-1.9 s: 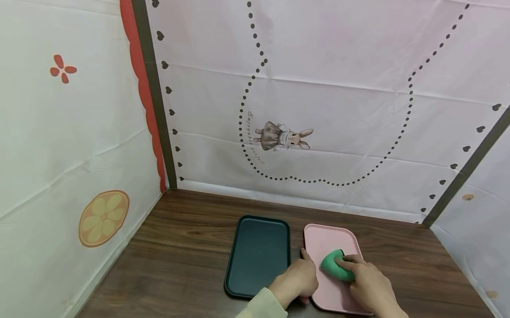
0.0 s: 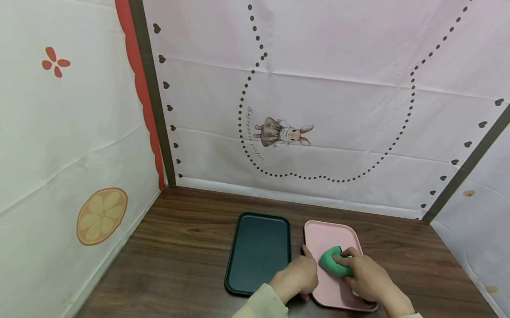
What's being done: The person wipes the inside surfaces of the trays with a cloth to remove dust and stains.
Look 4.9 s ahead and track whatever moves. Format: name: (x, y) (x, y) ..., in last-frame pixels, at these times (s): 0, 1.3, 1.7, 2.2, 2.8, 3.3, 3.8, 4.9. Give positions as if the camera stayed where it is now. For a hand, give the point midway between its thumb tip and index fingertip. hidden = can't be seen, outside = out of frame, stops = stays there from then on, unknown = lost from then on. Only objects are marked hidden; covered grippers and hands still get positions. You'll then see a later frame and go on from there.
green cleaning cloth: (335, 262) (330, 255) (327, 253) (325, 249) (322, 244) (321, 240) (320, 237) (320, 235)
right hand: (327, 267) (320, 259) (318, 256) (316, 251) (313, 246) (312, 243) (310, 239) (314, 238)

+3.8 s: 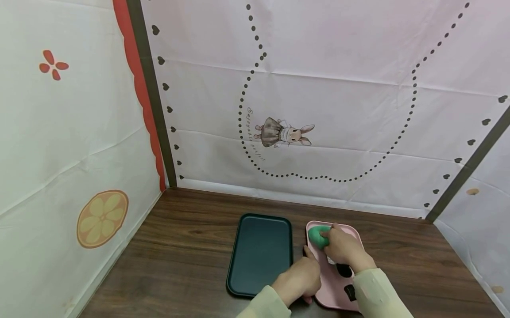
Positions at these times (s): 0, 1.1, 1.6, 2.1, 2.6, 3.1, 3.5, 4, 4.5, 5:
green cleaning cloth: (322, 238) (322, 235) (332, 236) (339, 237) (345, 237) (345, 239) (346, 244) (346, 248) (347, 254) (347, 257)
right hand: (312, 240) (316, 239) (325, 238) (333, 239) (338, 239) (340, 241) (340, 246) (341, 250) (341, 256) (341, 261)

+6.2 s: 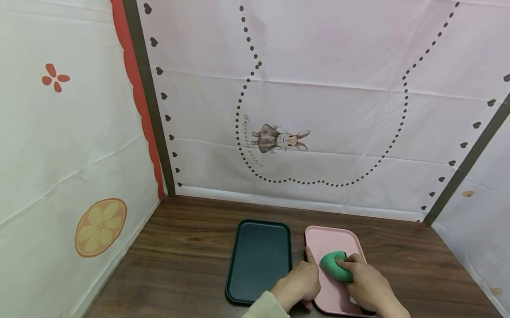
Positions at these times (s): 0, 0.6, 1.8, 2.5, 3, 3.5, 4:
green cleaning cloth: (337, 267) (332, 267) (329, 263) (326, 256) (324, 250) (322, 243) (322, 240)
right hand: (331, 270) (326, 271) (322, 266) (320, 258) (318, 252) (316, 244) (317, 242)

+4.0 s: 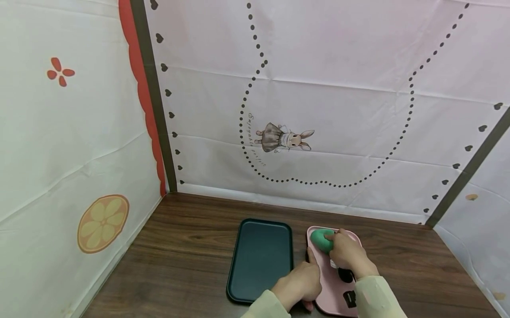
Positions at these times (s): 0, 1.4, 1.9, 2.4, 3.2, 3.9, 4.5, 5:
green cleaning cloth: (324, 240) (332, 266) (335, 275) (336, 286) (341, 294) (348, 288) (352, 278) (351, 274)
right hand: (318, 242) (328, 268) (330, 277) (330, 286) (339, 298) (344, 289) (350, 280) (347, 275)

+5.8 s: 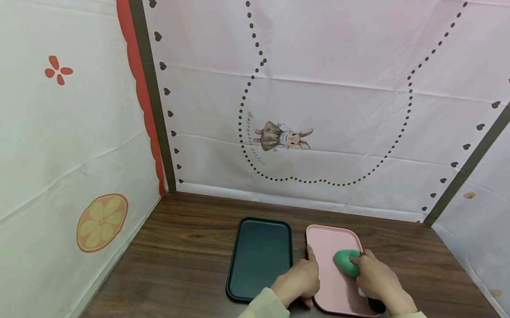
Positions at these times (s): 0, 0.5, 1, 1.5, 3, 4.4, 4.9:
green cleaning cloth: (349, 263) (348, 258) (346, 253) (344, 249) (344, 245) (366, 237) (378, 239)
right hand: (343, 264) (342, 258) (340, 253) (338, 249) (340, 247) (361, 239) (374, 241)

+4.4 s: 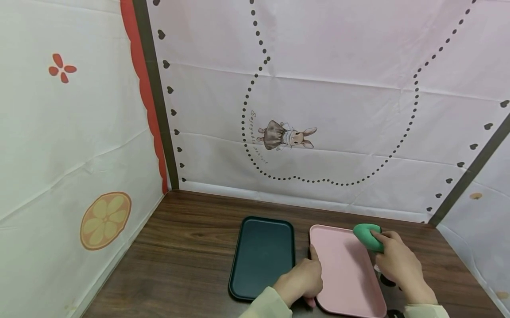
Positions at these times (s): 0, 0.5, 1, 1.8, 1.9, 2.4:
green cleaning cloth: (370, 238) (382, 240) (392, 242) (386, 247) (385, 247) hidden
right hand: (365, 239) (378, 242) (387, 245) (377, 249) (376, 249) unknown

